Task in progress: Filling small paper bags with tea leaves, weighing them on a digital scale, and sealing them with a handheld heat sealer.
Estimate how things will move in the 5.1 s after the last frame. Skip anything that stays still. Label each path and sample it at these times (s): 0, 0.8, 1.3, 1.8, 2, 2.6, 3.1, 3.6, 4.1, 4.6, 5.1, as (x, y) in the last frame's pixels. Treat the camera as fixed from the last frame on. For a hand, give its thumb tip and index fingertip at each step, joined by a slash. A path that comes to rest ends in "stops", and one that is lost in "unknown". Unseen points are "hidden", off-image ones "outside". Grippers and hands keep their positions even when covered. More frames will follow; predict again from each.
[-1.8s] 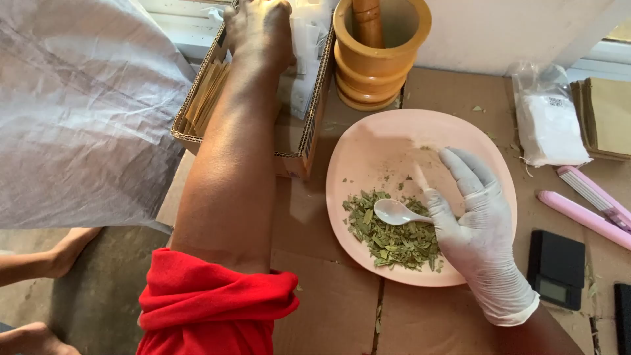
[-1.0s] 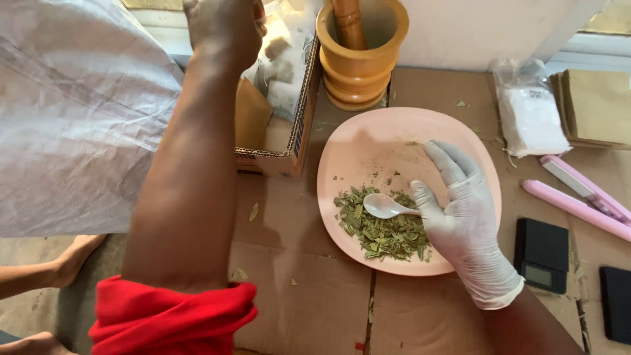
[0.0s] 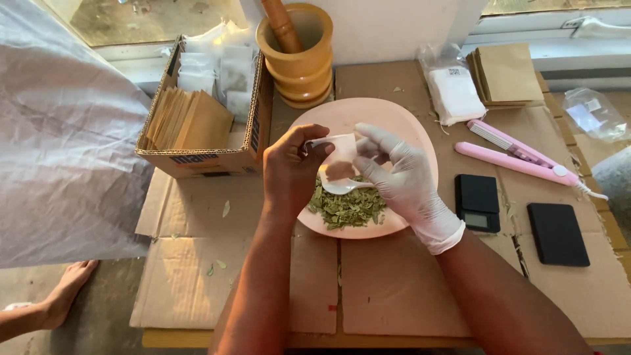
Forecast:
white paper tea bag: (337, 158) (341, 148) (345, 149) (349, 151) (354, 154) (355, 157) (355, 158) (356, 156) (353, 156) (357, 160) (363, 165)
left hand: (331, 145)/(325, 131) (345, 171)/(332, 138) (344, 164)/(336, 147) (349, 166)/(342, 154) (352, 170)/(342, 161) (355, 173)/(344, 161) (357, 172)/(347, 160) (354, 172)/(344, 159) (353, 172)/(345, 158) (360, 174)/(347, 167) (365, 175)/(356, 167)
right hand: (351, 160)/(358, 129) (359, 152)/(367, 124) (360, 152)/(366, 127) (399, 144)/(403, 116) (461, 184)/(460, 154) (484, 233)/(495, 218) (484, 233)/(490, 222) (509, 231)/(502, 222) (511, 224)/(504, 212) (420, 169)/(419, 143) (383, 176)/(386, 160)

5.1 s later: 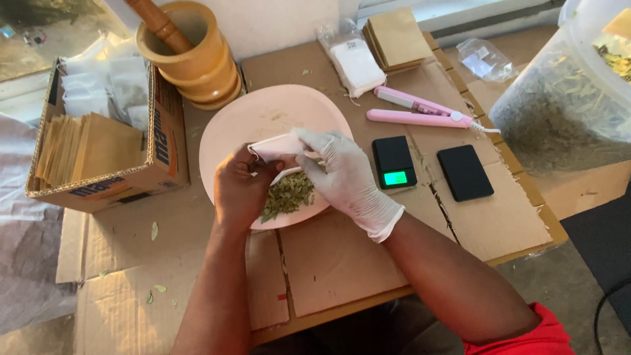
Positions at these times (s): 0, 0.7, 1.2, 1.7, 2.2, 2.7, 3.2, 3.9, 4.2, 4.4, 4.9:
white paper tea bag: (278, 150) (285, 152) (292, 151) (378, 132) (399, 139) (396, 137) (395, 143) (392, 148) stops
right hand: (298, 156)/(297, 140) (301, 150)/(302, 143) (306, 148)/(305, 137) (395, 139)/(393, 125) (413, 142)/(410, 121) (411, 143)/(407, 120) (399, 144)/(392, 116) (418, 127)/(409, 105) (425, 118)/(416, 106) (431, 118)/(423, 105) (435, 120)/(428, 106)

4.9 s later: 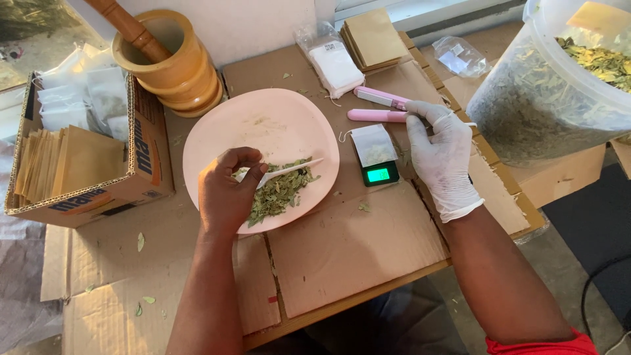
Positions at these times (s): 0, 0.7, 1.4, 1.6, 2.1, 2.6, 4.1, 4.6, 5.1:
white paper tea bag: (373, 145) (373, 145) (371, 145) (370, 144) (353, 139) (254, 144) (238, 147) (251, 147) (241, 147)
pink handheld heat sealer: (399, 107) (399, 107) (399, 107) (399, 107) (399, 107) (399, 107) (399, 107) (397, 106) (357, 92)
left hand: (264, 164)/(257, 156) (265, 164)/(258, 154) (263, 162)/(256, 155) (263, 162)/(256, 155) (283, 168)/(273, 154) (251, 165)/(253, 151) (235, 153)/(236, 145) (244, 150)/(242, 144) (235, 151)/(233, 144)
right hand: (412, 115)/(405, 102) (410, 117)/(404, 104) (379, 129)/(379, 120) (380, 128)/(381, 115) (352, 125)/(355, 95) (264, 132)/(266, 106) (353, 99)/(343, 97) (393, 123)/(396, 99) (364, 118)/(355, 92)

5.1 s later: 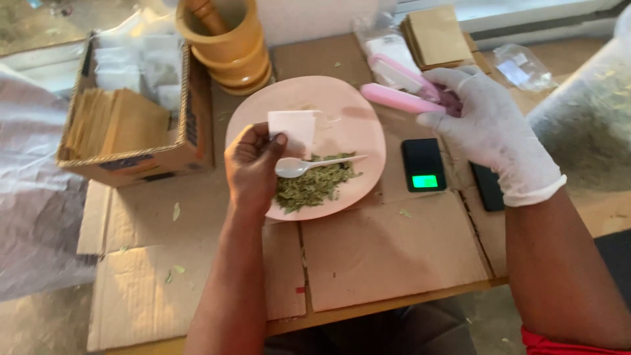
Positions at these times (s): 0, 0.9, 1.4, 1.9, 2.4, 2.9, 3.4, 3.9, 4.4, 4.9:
white paper tea bag: (292, 134) (282, 145) (283, 144) stops
pink handheld heat sealer: (416, 93) (315, 127) (316, 127) (317, 127) stops
left hand: (283, 137)/(282, 129) (274, 136)/(278, 127) (277, 139)/(281, 127) (278, 138)/(282, 125) (280, 140)/(282, 124) (280, 140)/(283, 123) (281, 138)/(283, 124) (273, 137)/(277, 117) stops
right hand: (425, 121)/(419, 93) (321, 144)/(315, 114) (323, 144)/(317, 114) (326, 144)/(318, 113) (326, 143)/(320, 113) (328, 142)/(320, 113) (326, 140)/(319, 119) (327, 138)/(319, 119) (323, 140)/(319, 124) (323, 142)/(321, 124)

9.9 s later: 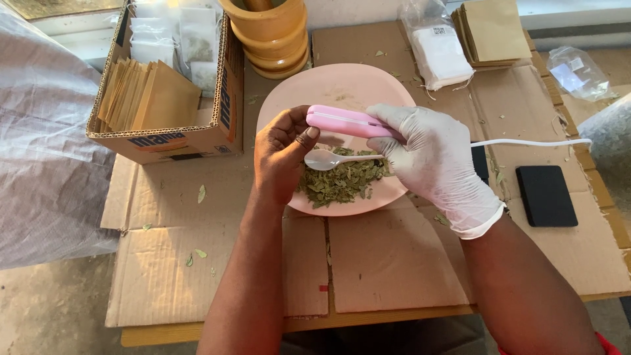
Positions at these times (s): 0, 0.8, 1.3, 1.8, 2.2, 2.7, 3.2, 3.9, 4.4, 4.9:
pink handheld heat sealer: (363, 124) (363, 124) (362, 124) (363, 123) (361, 123) (361, 123) (361, 123) (470, 85) (483, 104) (492, 107)
left hand: (325, 129)/(325, 110) (324, 128)/(325, 110) (323, 127)/(323, 109) (323, 129)/(324, 108) (326, 131)/(327, 115) (326, 127)/(330, 125) (325, 126)/(330, 127) (312, 126)/(315, 122) stops
right hand: (366, 137)/(364, 118) (365, 137)/(363, 116) (368, 136)/(365, 116) (367, 136)/(364, 116) (365, 137)/(363, 117) (365, 138)/(363, 116) (364, 139)/(362, 118) (472, 106)/(476, 76) (485, 123)/(486, 95) (491, 123)/(497, 96)

